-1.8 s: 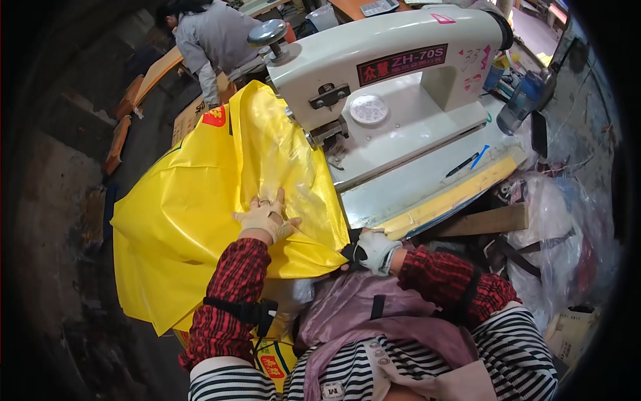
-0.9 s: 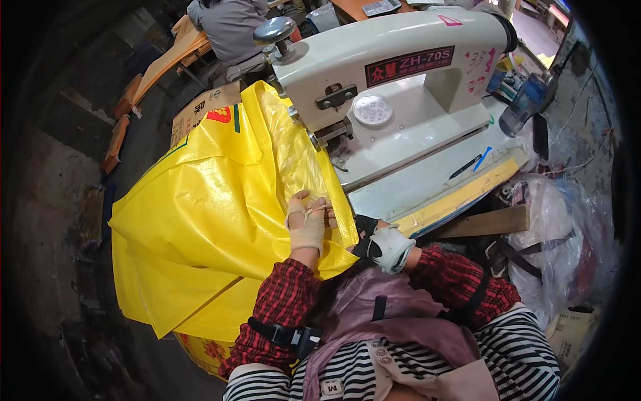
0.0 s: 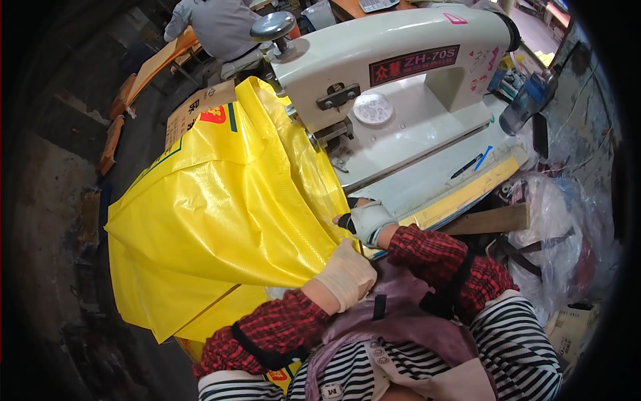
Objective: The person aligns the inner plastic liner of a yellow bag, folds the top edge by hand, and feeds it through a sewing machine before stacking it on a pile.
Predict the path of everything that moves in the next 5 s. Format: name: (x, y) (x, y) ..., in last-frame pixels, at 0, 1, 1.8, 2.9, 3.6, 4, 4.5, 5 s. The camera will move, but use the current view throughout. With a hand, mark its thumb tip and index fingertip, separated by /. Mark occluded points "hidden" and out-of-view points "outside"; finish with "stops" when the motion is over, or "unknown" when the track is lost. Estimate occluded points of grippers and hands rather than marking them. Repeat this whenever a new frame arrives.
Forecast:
yellow woven feed bag with plastic liner: (235, 195) (195, 181) (101, 174) (206, 283) (216, 276) (207, 294) (215, 353) (230, 361)
left hand: (361, 280)/(353, 280) (348, 255)/(347, 248) (32, 203)/(33, 196) (219, 250)/(199, 237) (210, 352)/(209, 347) (271, 370)/(270, 368) outside outside
right hand: (335, 221)/(343, 219) (279, 207)/(279, 183) (379, 137)/(359, 129) (324, 239)/(315, 228) (355, 224)/(355, 221) (341, 249)/(348, 238) (294, 322)/(293, 310) (299, 305)/(297, 299)

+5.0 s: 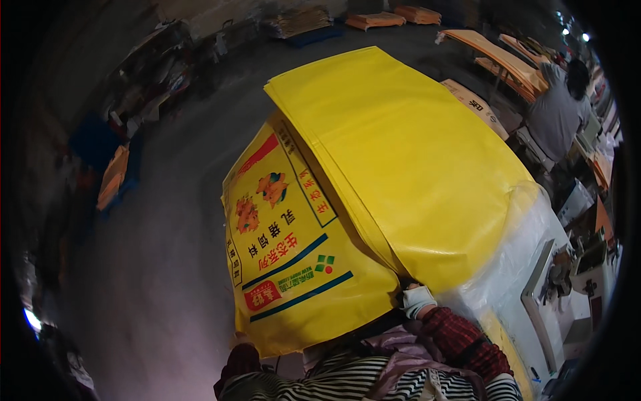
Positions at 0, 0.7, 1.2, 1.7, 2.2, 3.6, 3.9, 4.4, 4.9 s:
yellow woven feed bag with plastic liner: (401, 165) (401, 165) (401, 165) (406, 170) (391, 153) (394, 184) (396, 183) (387, 182) (387, 206)
left hand: (242, 334)/(240, 337) (246, 328)/(249, 326) (348, 224)/(343, 212) (490, 255)/(487, 246) (456, 204)/(450, 203) (416, 202)/(399, 187) (348, 254)/(330, 235) (315, 289)/(309, 265) (388, 239)/(375, 215)
right hand: (399, 302)/(403, 297) (407, 298)/(408, 296) (421, 334)/(420, 327) (504, 296)/(502, 285) (465, 281)/(475, 264) (503, 261)/(502, 256) (521, 236)/(524, 227) (532, 205)/(533, 198) (504, 320)/(507, 311)

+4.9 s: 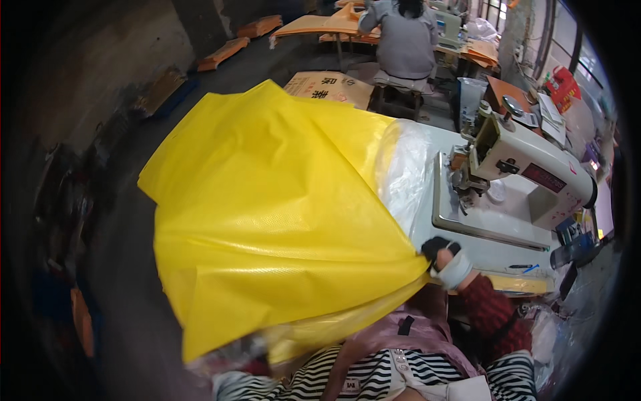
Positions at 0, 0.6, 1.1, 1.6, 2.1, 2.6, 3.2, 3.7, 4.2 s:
yellow woven feed bag with plastic liner: (280, 221) (250, 230) (268, 234) (304, 223) (351, 209) (377, 246) (373, 198) (390, 210) (378, 205)
left hand: (249, 258)/(232, 246) (153, 315)/(155, 287) (138, 303)/(149, 284) (230, 82)/(211, 64) (406, 111)/(397, 104) (430, 179)/(422, 178) (371, 256)/(367, 251) (424, 324)/(423, 312) (414, 340)/(409, 322)
right hand: (423, 258)/(420, 248) (390, 249)/(385, 242) (411, 265)/(404, 257) (403, 305)/(402, 293) (413, 293)/(414, 287) (434, 332)/(437, 316) (440, 229)/(449, 208) (435, 247)/(439, 227) (418, 269)/(426, 244)

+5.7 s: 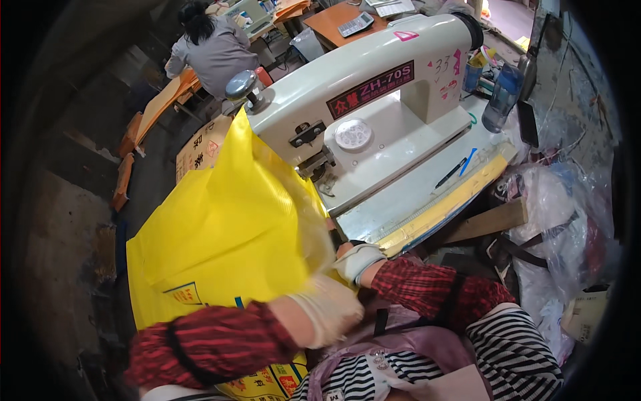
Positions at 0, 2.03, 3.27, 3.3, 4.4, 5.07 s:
yellow woven feed bag with plastic liner: (235, 236) (268, 232) (253, 224) (252, 226) (205, 232) (221, 254)
left hand: (339, 325)/(335, 316) (334, 289)/(338, 293) (359, 271)/(356, 259) (359, 272)/(355, 261) (126, 330)/(124, 315) (217, 333)/(219, 325)
right hand: (335, 254)/(328, 229) (333, 250)/(335, 230) (361, 253)/(356, 252) (359, 256)/(354, 254) (316, 246)/(322, 241) (339, 323)/(336, 309)

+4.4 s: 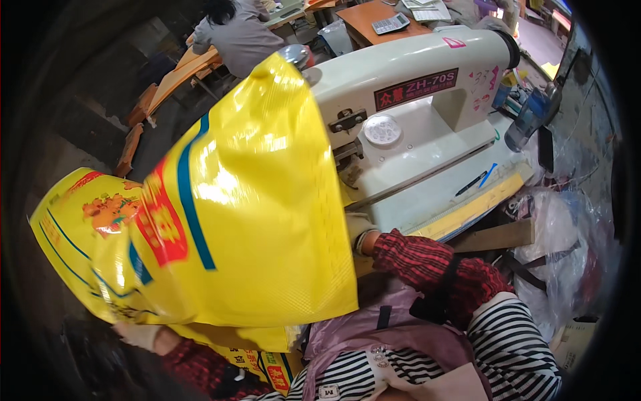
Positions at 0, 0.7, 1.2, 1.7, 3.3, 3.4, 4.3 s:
yellow woven feed bag with plastic liner: (210, 211) (224, 235) (218, 297) (216, 329) (211, 364) stops
yellow woven feed bag with plastic liner: (245, 338) (245, 338) (245, 338) (245, 338) (245, 338) (245, 338) (198, 250)
left hand: (116, 309)/(114, 292) (210, 317)/(213, 309) (256, 376)/(256, 367) outside (239, 285)/(224, 279) (252, 275)/(235, 268) (213, 259)/(217, 263)
right hand: (326, 237)/(332, 233) (342, 319)/(339, 304) (321, 217)/(314, 201) (321, 281)/(315, 277) (342, 312)/(339, 309) (348, 315)/(344, 311) (290, 251)/(291, 242)

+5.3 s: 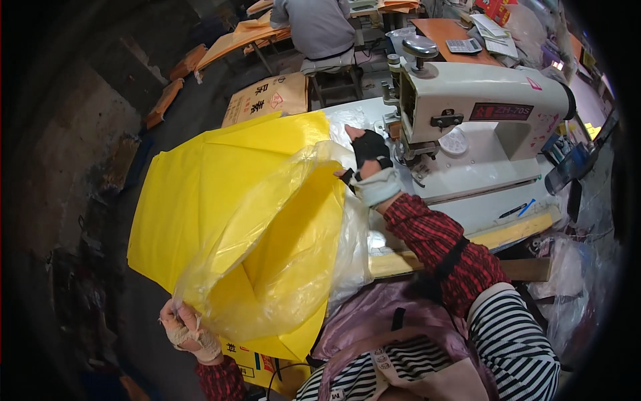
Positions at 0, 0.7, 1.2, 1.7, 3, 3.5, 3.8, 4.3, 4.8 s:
yellow woven feed bag with plastic liner: (240, 226) (231, 228) (217, 234) (222, 267) (231, 282) (258, 274) (279, 258) (323, 225) (351, 245)
left hand: (179, 304)/(180, 300) (181, 347)/(177, 338) (225, 370)/(220, 362) (277, 293)/(282, 286) (181, 349)/(172, 347) (174, 339)/(181, 339) (170, 146)/(158, 122) (324, 107)/(321, 113) (371, 163)/(368, 154)
right hand: (338, 168)/(346, 131) (309, 189)/(309, 180) (266, 137)/(255, 125) (345, 187)/(346, 177) (385, 252)/(378, 248) (400, 257)/(394, 252) (398, 312)/(402, 298) (400, 284)/(395, 272) (433, 315)/(433, 295)

